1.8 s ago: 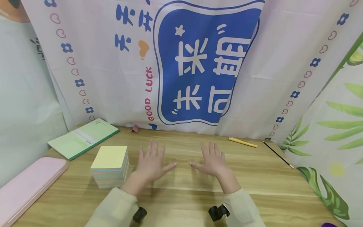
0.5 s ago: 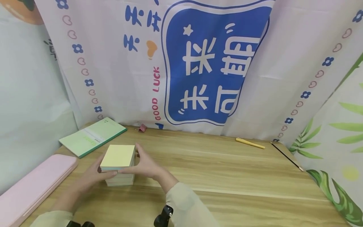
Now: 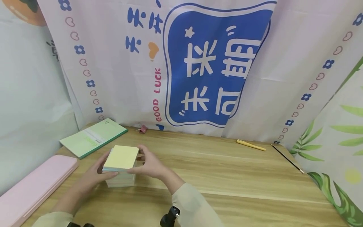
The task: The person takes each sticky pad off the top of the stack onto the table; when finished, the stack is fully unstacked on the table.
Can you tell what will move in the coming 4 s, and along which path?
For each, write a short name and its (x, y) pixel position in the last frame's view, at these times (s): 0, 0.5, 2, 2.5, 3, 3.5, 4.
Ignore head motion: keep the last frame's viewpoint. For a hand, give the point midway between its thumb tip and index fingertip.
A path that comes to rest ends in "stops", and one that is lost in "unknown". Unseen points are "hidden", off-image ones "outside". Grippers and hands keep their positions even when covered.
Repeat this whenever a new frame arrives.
yellow sticky pad: (121, 157) (145, 156) (158, 145) stops
blue sticky pad: hidden (119, 159) (119, 159) (119, 160) (140, 155) (176, 147) (179, 146)
right hand: (127, 157) (152, 154) (138, 150) (123, 159) (145, 154) (179, 147) (182, 145)

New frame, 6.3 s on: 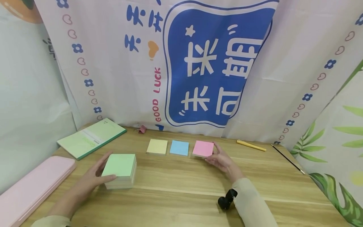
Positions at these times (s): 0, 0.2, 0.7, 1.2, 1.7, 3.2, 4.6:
green sticky pad: (119, 165) (119, 165) (119, 165) (119, 165) (119, 164) (219, 153) (225, 155)
right hand: (206, 149) (204, 149) (206, 150) (166, 152) (124, 164) (222, 153) (174, 153)

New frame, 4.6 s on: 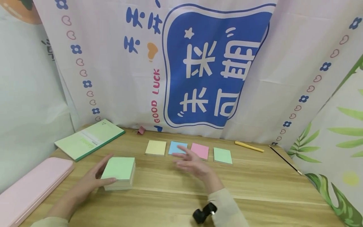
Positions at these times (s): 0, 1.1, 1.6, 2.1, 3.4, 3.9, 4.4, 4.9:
green sticky pad: (118, 168) (122, 168) (158, 164) (217, 157) (245, 160) stops
right hand: (173, 154) (128, 167) (164, 162) (221, 158) (255, 157) (210, 151) (150, 162) (125, 169)

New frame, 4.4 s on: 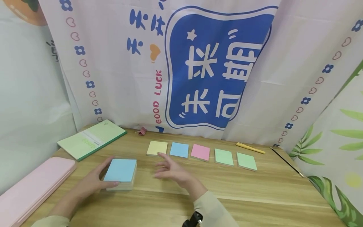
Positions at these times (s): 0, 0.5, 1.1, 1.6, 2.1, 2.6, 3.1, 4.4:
blue sticky pad: (120, 170) (120, 170) (136, 170) (157, 169) stops
blue sticky pad: hidden hidden (120, 172) (120, 172) (120, 172) (120, 172) (121, 172) (172, 169)
right hand: (152, 163) (127, 169) (142, 168) (161, 167) (164, 167) (138, 170) (129, 172) (176, 168)

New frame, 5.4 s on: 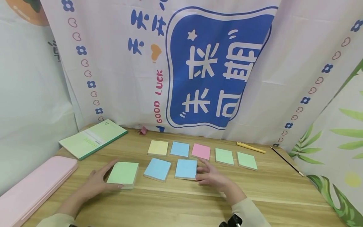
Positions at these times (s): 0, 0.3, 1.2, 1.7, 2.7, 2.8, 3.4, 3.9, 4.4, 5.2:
green sticky pad: (123, 173) (123, 173) (123, 173) (126, 173) (195, 168) (203, 168) (214, 173) stops
right hand: (192, 166) (189, 165) (129, 173) (129, 174) (198, 167) (206, 168) (219, 172) (205, 164) (141, 172) (128, 175)

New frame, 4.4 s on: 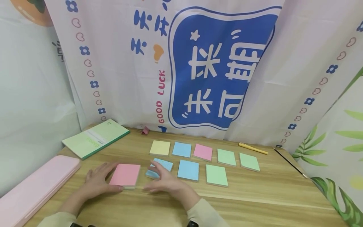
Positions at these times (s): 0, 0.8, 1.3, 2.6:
pink sticky pad: (125, 175) (126, 174) (128, 174) (237, 174)
right hand: (143, 172) (130, 175) (131, 173) (242, 173)

